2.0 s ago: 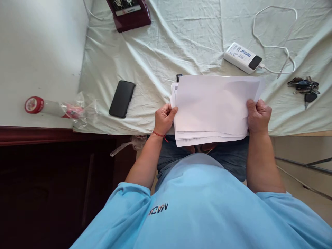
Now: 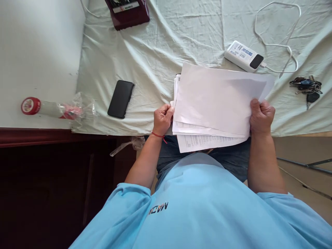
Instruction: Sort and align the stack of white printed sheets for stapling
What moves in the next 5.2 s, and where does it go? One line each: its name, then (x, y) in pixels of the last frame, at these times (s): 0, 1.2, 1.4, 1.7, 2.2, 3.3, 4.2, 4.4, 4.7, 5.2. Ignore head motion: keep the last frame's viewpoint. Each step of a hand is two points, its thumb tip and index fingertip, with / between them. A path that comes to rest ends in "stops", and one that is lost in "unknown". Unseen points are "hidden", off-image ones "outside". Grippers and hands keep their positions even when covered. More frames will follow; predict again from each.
stack of white printed sheets: (217, 105) (217, 106) (218, 103) (221, 99) (218, 106) (215, 114) (214, 116) stops
left hand: (176, 105)/(170, 116) (177, 106)/(170, 116) (181, 111)/(174, 112) (185, 111)/(175, 115) (181, 108)/(171, 117) (179, 106)/(171, 115) (178, 105)/(173, 115) (178, 105)/(174, 115) (163, 101)/(172, 114) (168, 107)/(177, 112)
right hand: (253, 100)/(250, 109) (252, 99)/(252, 110) (255, 98)/(259, 112) (259, 98)/(257, 109) (254, 100)/(256, 112) unknown

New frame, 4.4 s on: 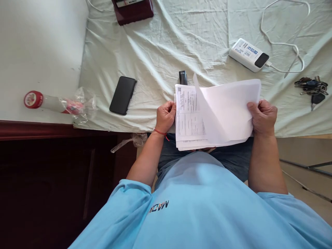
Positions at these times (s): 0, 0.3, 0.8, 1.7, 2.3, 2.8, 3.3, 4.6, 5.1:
stack of white printed sheets: (216, 115) (216, 115) (215, 116) (222, 117) (226, 112) (212, 91) (208, 99) (213, 97) (211, 108)
left hand: (180, 103)/(176, 113) (166, 98)/(174, 112) (170, 105)/(179, 110) (209, 129)/(195, 99) (218, 122)/(201, 103) (177, 99)/(170, 83) (186, 100)/(159, 65) (181, 103)/(177, 94) (180, 106)/(180, 104)

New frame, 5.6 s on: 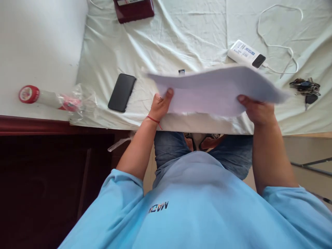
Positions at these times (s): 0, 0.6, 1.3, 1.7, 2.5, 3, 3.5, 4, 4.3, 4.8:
stack of white printed sheets: (212, 92) (217, 119) (216, 125) (221, 126) (216, 117) (219, 117) (220, 116) (219, 115) (221, 115) (227, 119)
left hand: (174, 91)/(175, 96) (184, 101)/(186, 107) (188, 105)/(191, 106) (188, 108)/(193, 108) (179, 96)/(183, 99) (182, 98)/(181, 90) (185, 98)/(185, 88) (178, 102)/(184, 90) (182, 102)/(184, 89) (189, 103)/(179, 87)
right hand: (235, 99)/(241, 95) (240, 117)/(239, 120) (244, 108)/(245, 115) (248, 106)/(247, 109) (246, 98)/(248, 107) (250, 99)/(249, 104) (252, 99)/(252, 105) (252, 99)/(252, 105) (255, 98)/(253, 104) (262, 99)/(265, 108)

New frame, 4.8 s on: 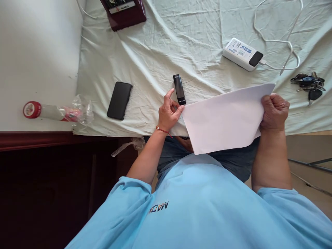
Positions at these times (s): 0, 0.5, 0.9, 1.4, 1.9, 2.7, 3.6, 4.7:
stack of white printed sheets: (225, 120) (225, 116) (225, 115) (215, 110) (219, 109) (217, 106) (218, 103) (216, 103)
left hand: (185, 105)/(174, 90) (187, 109)/(179, 103) (186, 111)/(183, 115) (179, 101)/(177, 106) (184, 108)/(178, 115) (182, 104)/(178, 111) (186, 109)/(179, 112) (181, 102)/(178, 99)
right hand: (260, 97)/(266, 106) (267, 95)/(266, 104) (267, 95)/(267, 104) (250, 100)/(252, 97) (253, 98)/(258, 99) (251, 98)/(256, 100) (258, 94)/(266, 108) (251, 95)/(262, 105)

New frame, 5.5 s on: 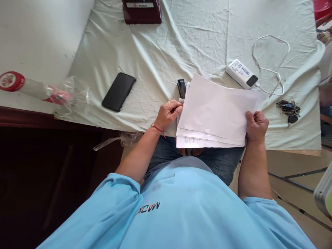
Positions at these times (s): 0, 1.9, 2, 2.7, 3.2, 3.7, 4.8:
left hand: (184, 107)/(182, 110) (180, 106)/(177, 111) (181, 106)/(177, 111) (183, 108)/(177, 106) (180, 108)/(183, 110) (183, 108)/(179, 111) (184, 108)/(178, 111)

